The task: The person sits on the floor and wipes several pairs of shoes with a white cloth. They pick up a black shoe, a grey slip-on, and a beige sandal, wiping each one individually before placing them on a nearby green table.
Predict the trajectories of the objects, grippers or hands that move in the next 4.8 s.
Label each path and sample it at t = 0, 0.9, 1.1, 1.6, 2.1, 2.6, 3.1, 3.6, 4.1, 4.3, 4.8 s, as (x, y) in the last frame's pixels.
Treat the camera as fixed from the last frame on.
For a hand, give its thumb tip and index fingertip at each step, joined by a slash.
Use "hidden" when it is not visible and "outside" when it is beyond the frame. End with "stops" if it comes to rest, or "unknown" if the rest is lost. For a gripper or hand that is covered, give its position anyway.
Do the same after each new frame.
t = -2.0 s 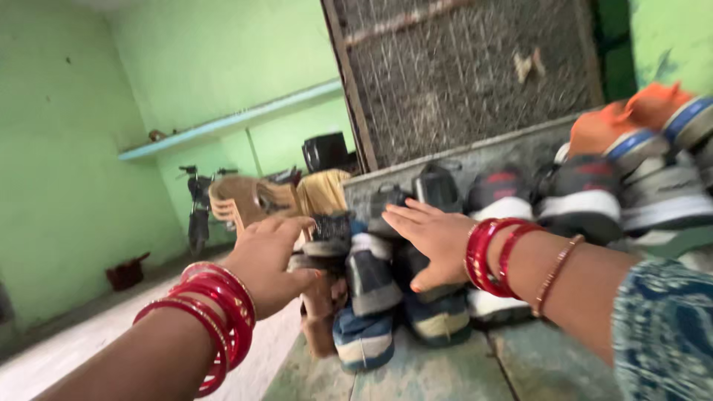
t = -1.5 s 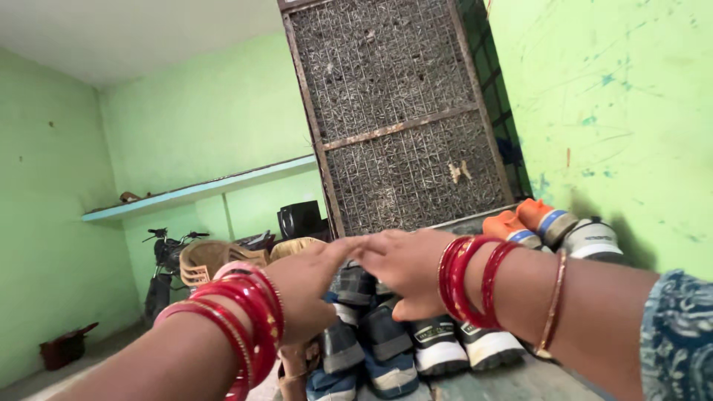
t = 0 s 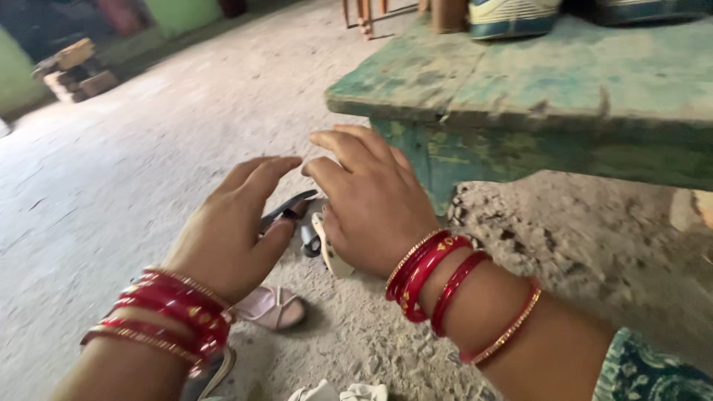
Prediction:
grey slip-on shoe with red and white logo: hidden outside outside outside outside outside outside outside (183, 389) (174, 398) (258, 362)
left hand: (288, 222)/(296, 154) outside outside outside outside outside outside outside/(175, 389) outside/(236, 388) (234, 397)/(228, 379) (277, 394)/(261, 365)
right hand: (335, 207)/(313, 168) outside/(209, 367) outside/(205, 393) outside outside outside outside (209, 366)/(200, 342) (262, 375)/(247, 346) (271, 372)/(259, 340) (269, 363)/(247, 334)

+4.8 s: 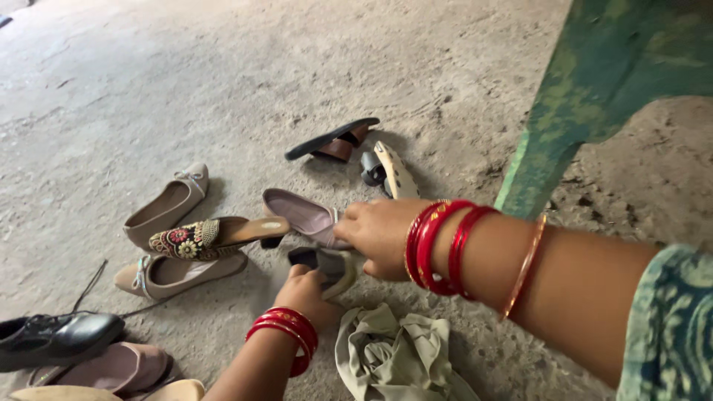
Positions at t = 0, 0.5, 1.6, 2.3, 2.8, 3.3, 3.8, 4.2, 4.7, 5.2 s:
grey slip-on shoe with red and white logo: (323, 274) (433, 282) (622, 336) (664, 329) (696, 325) outside (707, 335) (698, 326) outside (700, 262)
white cloth: (399, 354) (399, 354) (565, 276) outside (681, 224) outside (711, 236) (630, 227) (577, 175) (610, 153)
left hand: (341, 307)/(322, 278) (436, 340)/(444, 297) (558, 248)/(553, 243) outside/(667, 250) outside/(639, 245) outside/(708, 269) outside/(671, 261) (687, 245)/(616, 251) (613, 213)/(541, 183) (684, 191)/(601, 163)
right hand: (369, 268)/(342, 235) (459, 293)/(431, 268) (591, 329)/(588, 306) (667, 244)/(636, 238) (704, 286)/(675, 276) outside/(692, 269) outside/(691, 256) (683, 303)/(663, 295) outside (685, 298)/(694, 252)

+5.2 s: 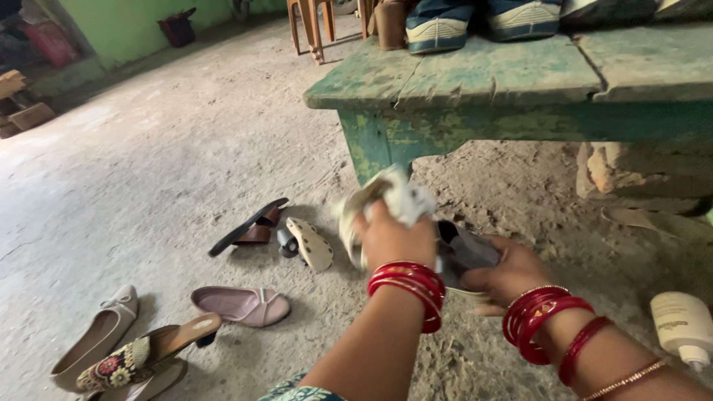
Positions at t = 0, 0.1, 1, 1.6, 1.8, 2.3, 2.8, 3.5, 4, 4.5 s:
grey slip-on shoe with red and white logo: (462, 256) (478, 262) hidden hidden (421, 329) (424, 307) (502, 266) (491, 271) (461, 270) (517, 294)
white cloth: (384, 206) (420, 193) (449, 235) (443, 235) (451, 245) (463, 231) (435, 244) (423, 233) (380, 236) (441, 228)
left hand: (424, 219)/(387, 212) (470, 219)/(423, 210) (500, 237)/(464, 260) (467, 241)/(451, 263) (498, 238)/(477, 255) (502, 236)/(490, 240) (466, 242)/(444, 264) (461, 240)/(437, 242) (406, 231)/(386, 245) (501, 243)/(466, 233)
right hand: (463, 282)/(472, 248) (473, 292)/(476, 250) (467, 273)/(472, 246) (471, 274)/(470, 244) (481, 273)/(481, 243) (502, 267)/(502, 240) (507, 257)/(507, 237) (513, 278)/(506, 261) (502, 272)/(502, 243) (493, 262)/(496, 255)

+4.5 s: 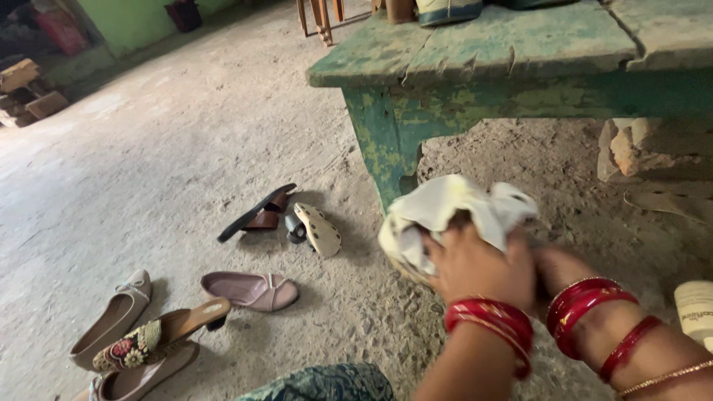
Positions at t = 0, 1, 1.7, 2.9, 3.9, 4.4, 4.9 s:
grey slip-on shoe with red and white logo: (533, 284) (527, 268) hidden (498, 249) (501, 263) (493, 245) (481, 286)
white cloth: (451, 214) (461, 227) (491, 230) (441, 259) (418, 243) (442, 248) (436, 243)
left hand: (517, 230)/(478, 219) (493, 235)/(469, 232) (538, 280)/(519, 249) (456, 257)/(446, 262) (471, 251)/(440, 249) (439, 223)/(417, 226) (457, 253)/(436, 242)
right hand: (507, 250)/(510, 242) (510, 255)/(494, 267) (506, 220)/(479, 230) (481, 309)/(471, 319) (491, 254)/(486, 257) (491, 272)/(530, 217) (473, 302)/(469, 257)

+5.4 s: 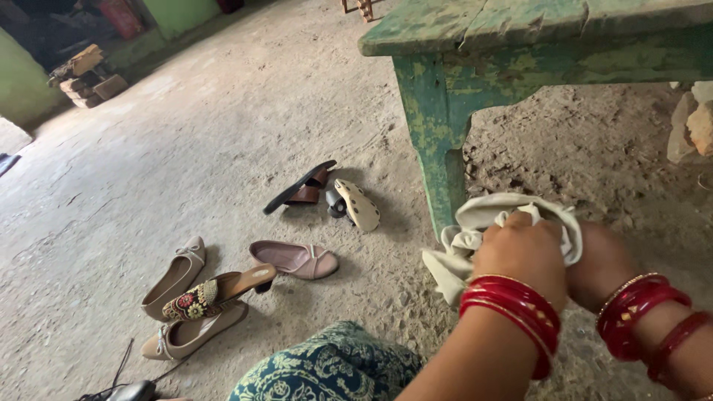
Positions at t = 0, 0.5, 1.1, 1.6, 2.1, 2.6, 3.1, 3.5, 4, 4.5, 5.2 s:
grey slip-on shoe with red and white logo: (536, 243) (543, 228) hidden hidden (543, 254) (559, 242) (527, 236) (549, 228) (494, 241) (478, 213) (547, 201)
white cloth: (501, 226) (512, 263) (502, 225) (477, 229) (485, 292) (481, 265) (466, 237) (492, 215) (408, 214) (526, 219) (516, 239)
left hand: (542, 263)/(547, 238) (500, 241)/(488, 208) (563, 231)/(531, 205) (545, 227)/(519, 215) (481, 227)/(472, 249) (459, 233)/(441, 235) (470, 209)/(438, 207) (547, 243)/(511, 219) (433, 236)/(416, 200) (572, 272)/(565, 225) (587, 282)/(528, 243)
right hand: (542, 251)/(539, 244) (530, 256)/(532, 231) (527, 251)/(528, 230) (524, 246)/(523, 233) (544, 241)/(523, 225) (580, 220)/(562, 200) (574, 238)/(561, 214) (568, 226)/(553, 224) (549, 246)/(539, 249) (558, 224)/(534, 228) (561, 222)/(537, 237)

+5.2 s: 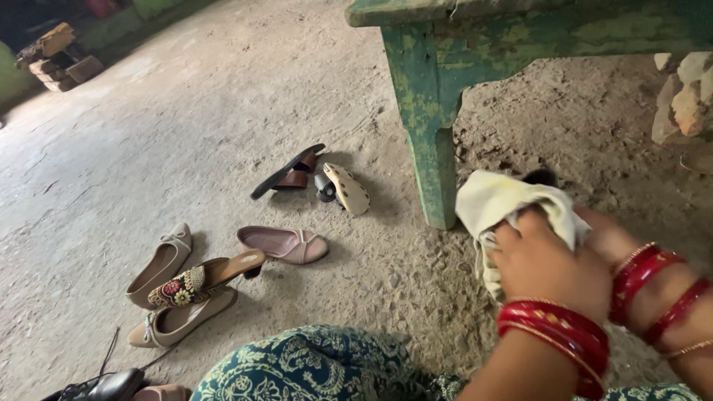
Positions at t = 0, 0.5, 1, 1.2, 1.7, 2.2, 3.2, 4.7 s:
grey slip-on shoe with red and white logo: (539, 182) (498, 227) (553, 222) (534, 225) (523, 177) (573, 39) outside hidden
white cloth: (513, 212) (436, 210) (482, 190) (467, 191) (493, 286) stops
left hand: (578, 260)/(521, 223) (436, 204)/(422, 207) (528, 216)/(514, 195) (489, 216)/(477, 218) (490, 225)/(438, 211) (519, 78)/(424, 35) (478, 54)/outside outside/(201, 377)
right hand: (553, 202)/(528, 218) (525, 233)/(513, 234) (549, 234)/(544, 199) (576, 217)/(559, 191) (579, 168)/(565, 156) outside outside (247, 381)/(224, 357)

